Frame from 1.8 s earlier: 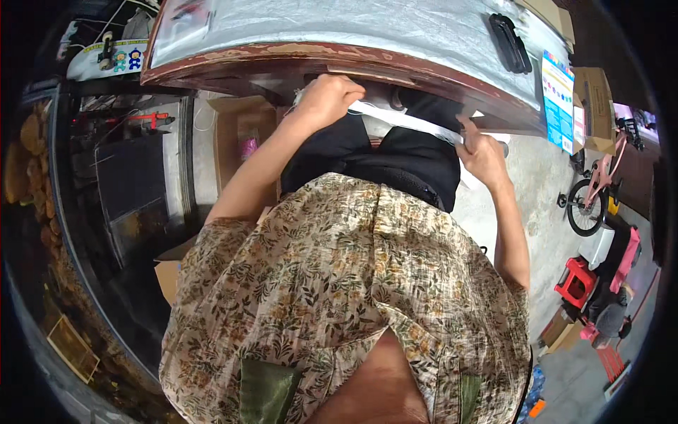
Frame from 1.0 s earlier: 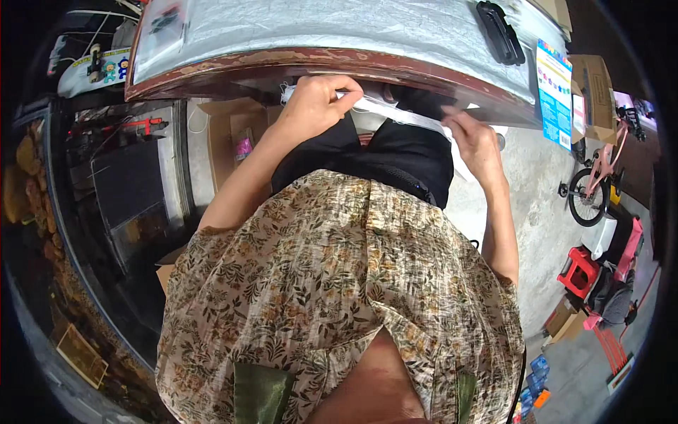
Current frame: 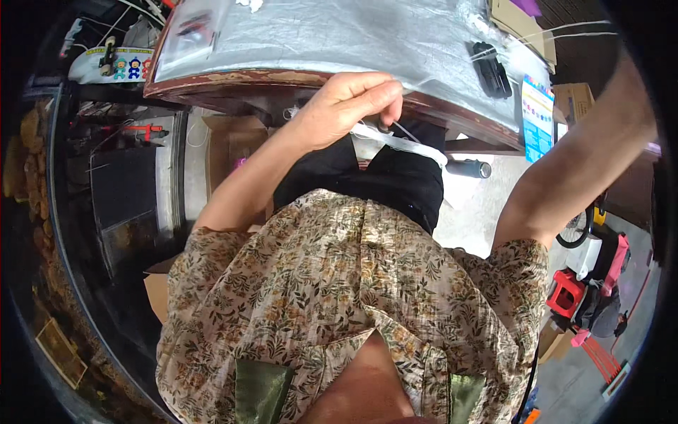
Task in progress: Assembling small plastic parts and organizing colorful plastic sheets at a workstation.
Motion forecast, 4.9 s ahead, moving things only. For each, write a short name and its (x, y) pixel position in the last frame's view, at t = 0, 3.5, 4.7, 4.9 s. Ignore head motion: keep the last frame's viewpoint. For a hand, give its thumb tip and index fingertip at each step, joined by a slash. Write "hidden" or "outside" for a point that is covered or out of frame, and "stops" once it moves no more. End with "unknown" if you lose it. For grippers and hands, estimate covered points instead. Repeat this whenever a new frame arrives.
white string: (482, 55) (517, 50) (369, 19) (363, 18)
left hand: (393, 80)/(407, 107) (364, 28)/(364, 47) (363, 24)/(359, 1) (360, 18)/(354, 2)

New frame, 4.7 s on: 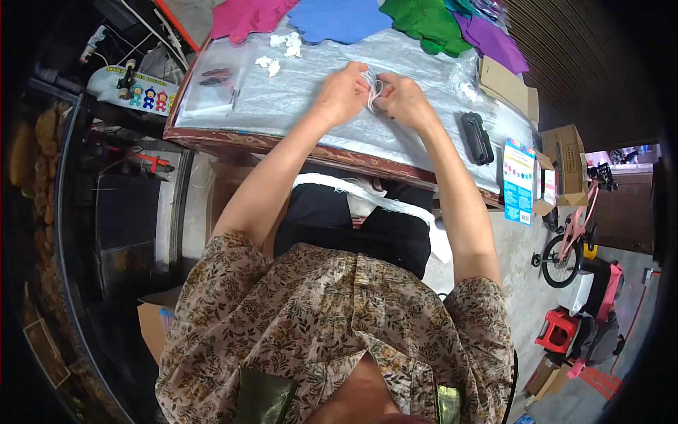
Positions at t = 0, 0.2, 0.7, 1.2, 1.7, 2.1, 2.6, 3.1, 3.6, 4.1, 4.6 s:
white string: (372, 90) (367, 90) (368, 101) (374, 110) (367, 119) hidden hidden hidden hidden hidden (291, 38)
left hand: (367, 95)/(365, 71) (365, 89)/(360, 73) (345, 56)/(391, 66) (357, 67)/(388, 70) (358, 74)/(390, 78) (352, 73)/(388, 65) (355, 63)/(408, 74) (361, 61)/(401, 54) (387, 83)/(403, 79) (343, 68)/(365, 63) (282, 35)/(290, 27)
right hand: (380, 99)/(380, 85) (375, 100)/(374, 88) (368, 111)/(368, 101) (379, 122)/(377, 106) (404, 133)/(400, 109) (385, 85)/(407, 48) (382, 102)/(387, 54) (365, 125)/(365, 55) (381, 94)/(378, 38) (330, 79)/(327, 32) (312, 54)/(305, 44)

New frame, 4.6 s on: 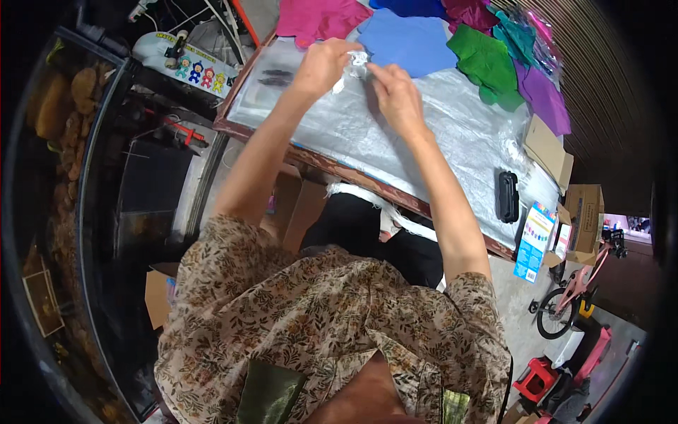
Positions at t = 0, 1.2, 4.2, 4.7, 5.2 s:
white string: (359, 59) hidden (367, 78) stops
white string: hidden hidden (507, 252) (493, 229) (542, 183)
left hand: (350, 53)/(359, 47) (380, 108)/(370, 92) unknown
right hand: (377, 81)/(372, 70) (443, 260)/(445, 246) (547, 237)/(528, 243) (511, 218)/(494, 229) (581, 174)/(559, 160)

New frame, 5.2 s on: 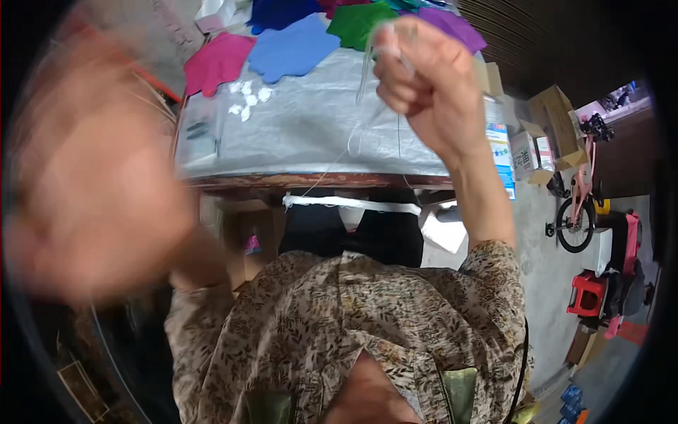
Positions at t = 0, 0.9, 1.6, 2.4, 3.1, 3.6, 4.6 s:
white string: (369, 79) (347, 103) (351, 102) (344, 127) (368, 160) (415, 187) (412, 188)
right hand: (406, 40)/(375, 48) (389, 115)/(356, 121) (381, 70)/(375, 82) (342, 128)/(339, 124) (375, 150)/(370, 148) (423, 182)/(418, 180) (423, 179)/(420, 178)

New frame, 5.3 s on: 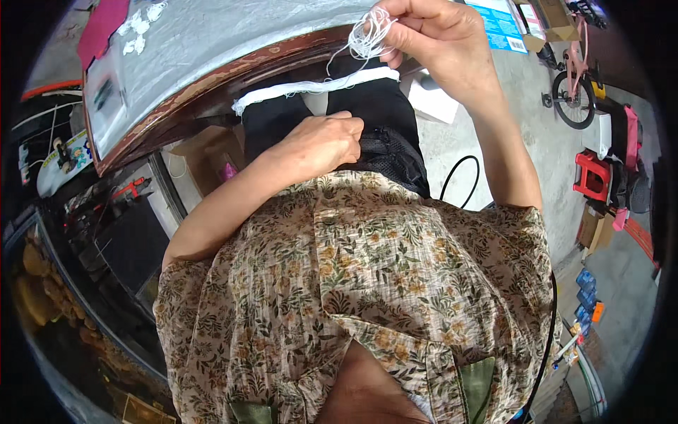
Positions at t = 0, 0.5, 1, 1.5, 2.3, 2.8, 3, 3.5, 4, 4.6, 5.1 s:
white string: (370, 35) (361, 43) (382, 77) (403, 147) (401, 147) outside outside outside outside (233, 6) (232, 2)
left hand: (353, 161)/(347, 156) (339, 122)/(339, 127) (392, 147)/(404, 142) (393, 130)/(398, 126) (324, 132)/(329, 123) (318, 17)/outside outside (265, 12)/outside outside outside outside
right hand: (379, 23)/(370, 24) (370, 39)/(359, 28) (387, 75)/(380, 71) (404, 151)/(413, 147) (400, 152)/(409, 151) outside outside outside outside (242, 23)/(218, 14) (247, 6)/outside

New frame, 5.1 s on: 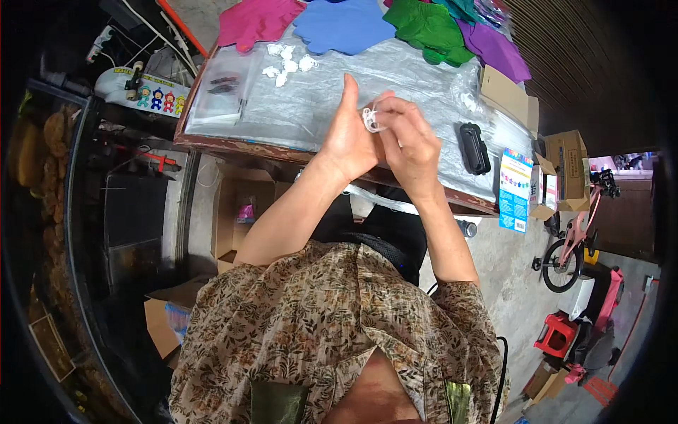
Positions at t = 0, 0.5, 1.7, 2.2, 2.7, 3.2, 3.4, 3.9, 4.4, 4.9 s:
white string: (372, 119) hidden hidden (381, 128) hidden hidden hidden hidden (291, 75) (291, 75)
left hand: (356, 88)/(399, 96) (350, 79)/(370, 68) (382, 89)/(419, 90) (355, 63)/(398, 61) (365, 77)/(393, 62) (406, 112)/(380, 64) (384, 100)/(361, 64) (311, 79)/(314, 73) (246, 87)/(226, 86) (261, 36)/(262, 26)
right hand: (380, 131)/(373, 117) (380, 101)/(394, 67) (406, 75)/(417, 40) (388, 84)/(400, 46) (361, 111)/(374, 51) (429, 81)/(415, 55) (384, 98)/(382, 58) (397, 127)/(389, 122) (397, 126)/(389, 125) (391, 130)/(385, 127)

